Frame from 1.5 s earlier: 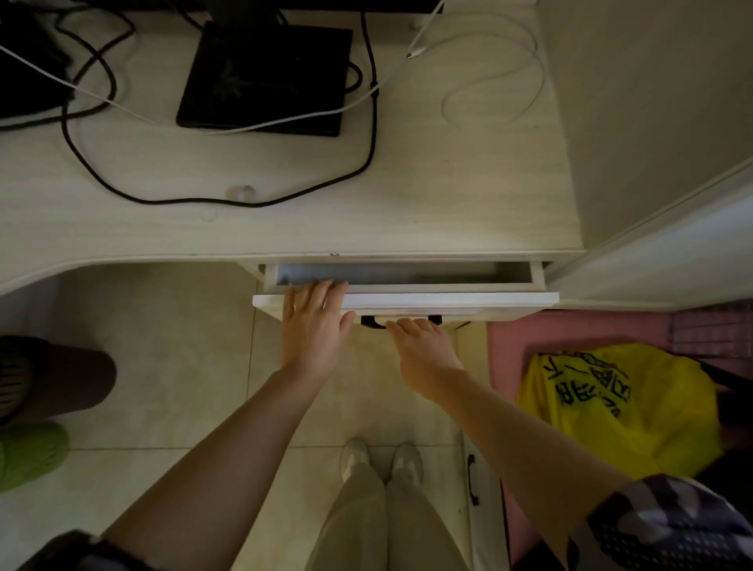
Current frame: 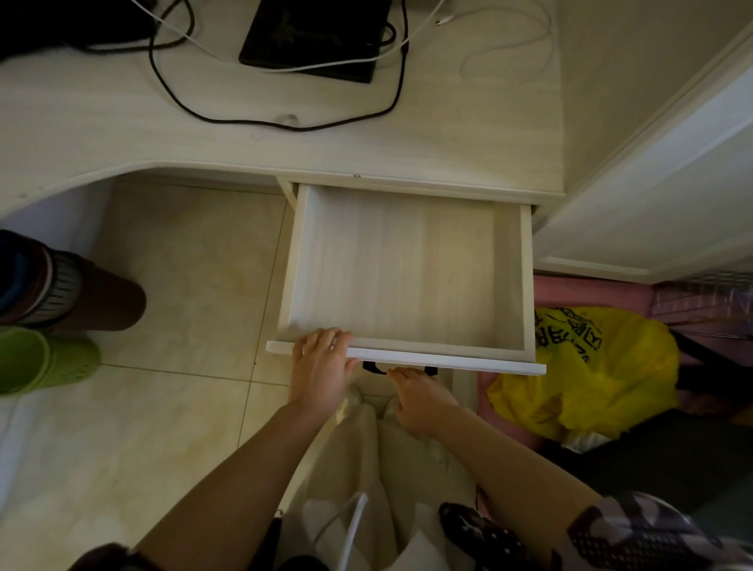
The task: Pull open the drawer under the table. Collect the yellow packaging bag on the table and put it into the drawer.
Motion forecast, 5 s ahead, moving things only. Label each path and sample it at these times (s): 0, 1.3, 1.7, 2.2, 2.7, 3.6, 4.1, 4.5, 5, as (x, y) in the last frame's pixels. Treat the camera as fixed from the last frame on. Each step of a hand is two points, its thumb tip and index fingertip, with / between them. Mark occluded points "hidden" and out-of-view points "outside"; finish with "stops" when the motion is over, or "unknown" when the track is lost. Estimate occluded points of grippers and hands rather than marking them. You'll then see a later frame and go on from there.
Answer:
white wooden drawer with black handle: (409, 277) (348, 258) stops
left hand: (356, 360)/(349, 339) outside outside outside outside outside outside outside outside
right hand: (399, 402)/(389, 368) (53, 324)/(67, 309) outside outside outside outside outside outside outside

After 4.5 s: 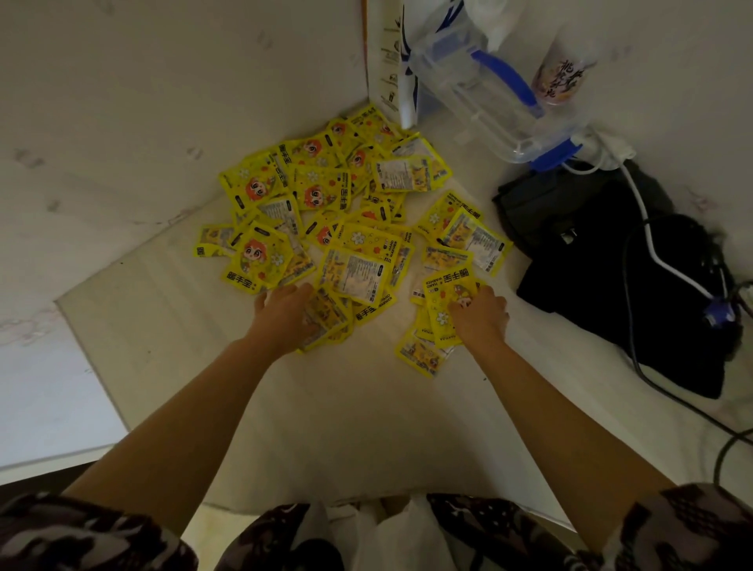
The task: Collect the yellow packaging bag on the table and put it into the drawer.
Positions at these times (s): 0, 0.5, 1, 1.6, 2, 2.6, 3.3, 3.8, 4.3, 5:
bunch of yellow packets: (318, 318) (301, 328) (245, 273) (251, 268) (252, 301) (306, 378) (309, 518) outside outside outside
bunch of yellow packets: (453, 305) (455, 304) (374, 278) (348, 276) (353, 285) (426, 352) (426, 562) outside outside outside
left hand: (317, 325)/(308, 295) (306, 339)/(293, 316) (258, 274)/(240, 265) (260, 267)/(249, 260) (261, 293)/(252, 287) (312, 371)/(304, 365) (318, 518)/(313, 508) outside outside outside
right hand: (456, 301)/(476, 297) (458, 301)/(479, 283) (372, 276)/(378, 249) (349, 278)/(353, 266) (358, 282)/(356, 258) (430, 349)/(438, 337) (436, 569)/(448, 557) outside outside outside

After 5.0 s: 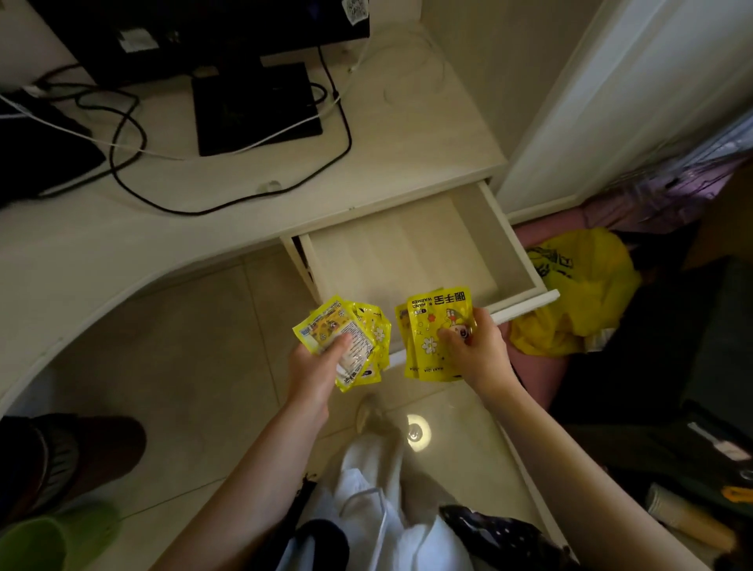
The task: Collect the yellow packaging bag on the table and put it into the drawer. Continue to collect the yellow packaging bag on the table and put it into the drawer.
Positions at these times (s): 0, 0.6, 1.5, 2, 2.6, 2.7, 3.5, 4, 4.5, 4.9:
bunch of yellow packets: (345, 341) (371, 307) (381, 314) (370, 310) (370, 310) (370, 310) hidden hidden hidden hidden
bunch of yellow packets: (437, 333) (423, 281) (423, 299) (411, 296) (411, 296) (411, 296) hidden hidden hidden hidden
left hand: (350, 335)/(344, 335) (378, 297)/(368, 296) (374, 310)/(365, 317) (350, 320)/(345, 313) (204, 475)/(196, 466) (164, 509)/(156, 501) outside outside outside outside
right hand: (443, 329)/(453, 317) (428, 274)/(429, 267) (443, 296)/(447, 289) (425, 282)/(418, 275) (256, 375)/(247, 363) (220, 394)/(212, 382) outside outside outside outside

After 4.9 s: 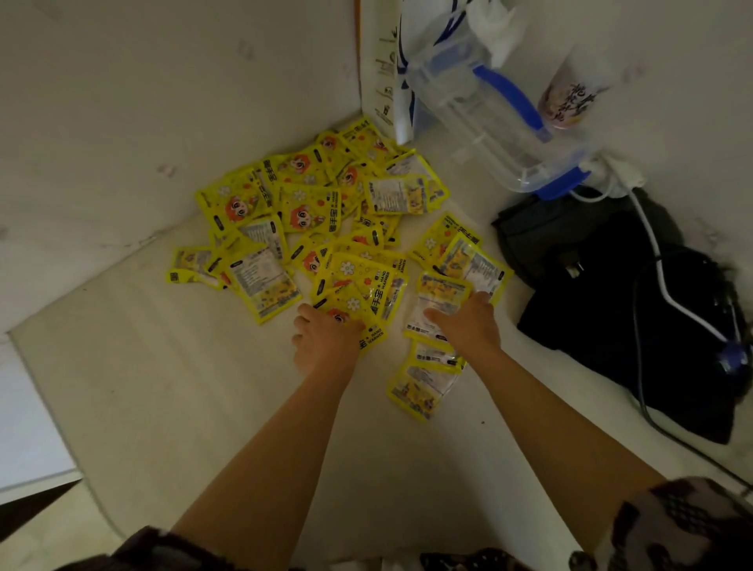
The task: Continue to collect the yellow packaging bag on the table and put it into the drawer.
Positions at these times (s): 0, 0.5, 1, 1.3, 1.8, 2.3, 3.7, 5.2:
bunch of yellow packets: (351, 318) (324, 346) (263, 319) (253, 294) (268, 294) (253, 297) (372, 311) (342, 453)
bunch of yellow packets: (438, 308) (445, 312) (423, 288) (365, 275) (342, 301) (344, 308) (465, 322) (454, 449)
left hand: (360, 319)/(303, 309) (332, 351)/(301, 331) (268, 320)/(260, 319) (256, 293)/(250, 293) (266, 290)/(260, 295) (255, 290)/(241, 296) (366, 306)/(355, 276) (338, 442)/(341, 431)
right hand: (425, 308)/(477, 297) (442, 311)/(467, 301) (426, 283)/(434, 284) (379, 260)/(378, 258) (346, 312)/(349, 273) (341, 311)/(345, 283) (460, 319)/(477, 312) (454, 441)/(475, 437)

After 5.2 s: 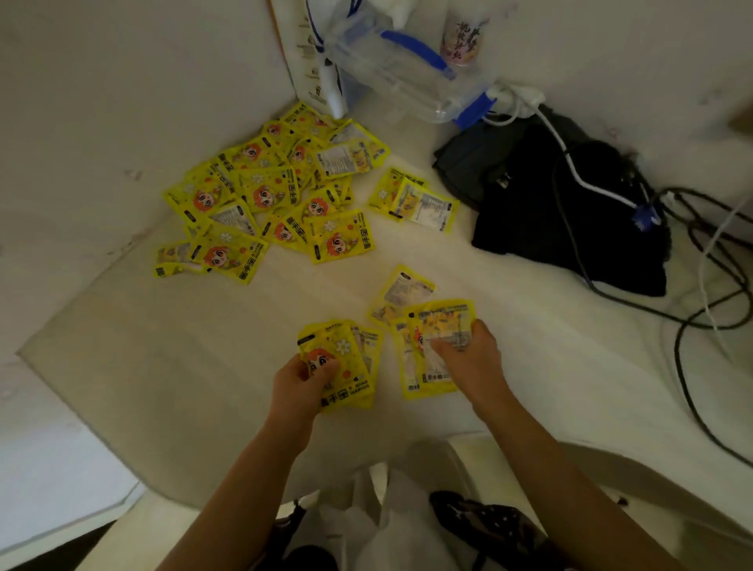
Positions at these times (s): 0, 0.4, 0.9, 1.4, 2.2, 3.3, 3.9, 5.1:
bunch of yellow packets: (339, 364) (340, 440) outside outside outside outside outside outside
bunch of yellow packets: (435, 347) (454, 465) outside outside outside outside outside outside
left hand: (336, 364)/(336, 353) (333, 442)/(338, 432) outside outside outside outside outside outside
right hand: (432, 336)/(450, 331) (455, 462)/(471, 453) outside outside outside outside outside outside

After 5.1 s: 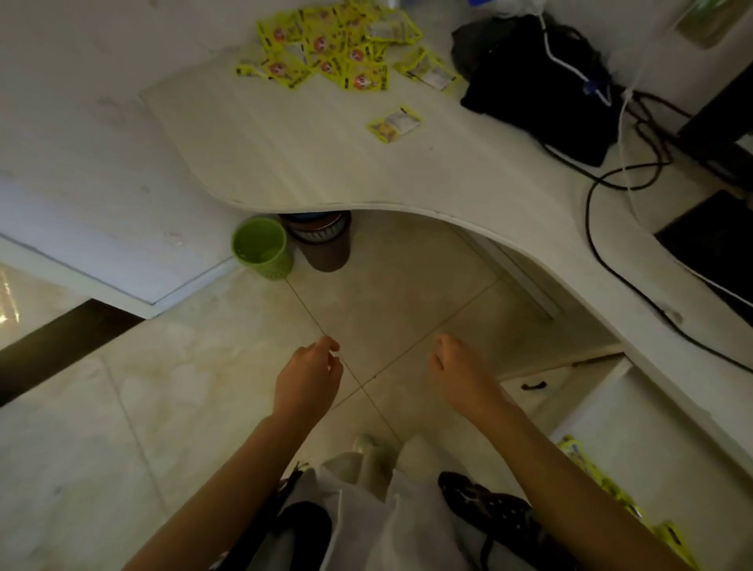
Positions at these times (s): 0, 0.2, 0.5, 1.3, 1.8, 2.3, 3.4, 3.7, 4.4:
bunch of yellow packets: (394, 125) (394, 125) (394, 125) (394, 125) (385, 127) (394, 130) (366, 72) (365, 84) (363, 91)
left hand: (336, 351)/(336, 342) (329, 299)/(329, 291) (337, 219)/(337, 216) (301, 102)/(304, 103) (280, 66)/(294, 47) (288, 66)/(300, 51) (288, 45)/(287, 44) (296, 58)/(294, 54) (297, 70)/(294, 57)
right hand: (434, 348)/(438, 338) (416, 295)/(420, 285) (411, 209)/(415, 207) (391, 105)/(388, 97) (388, 115)/(374, 102) (378, 119)/(389, 94) (362, 62)/(362, 57) (368, 76)/(363, 63) (362, 81)/(365, 72)

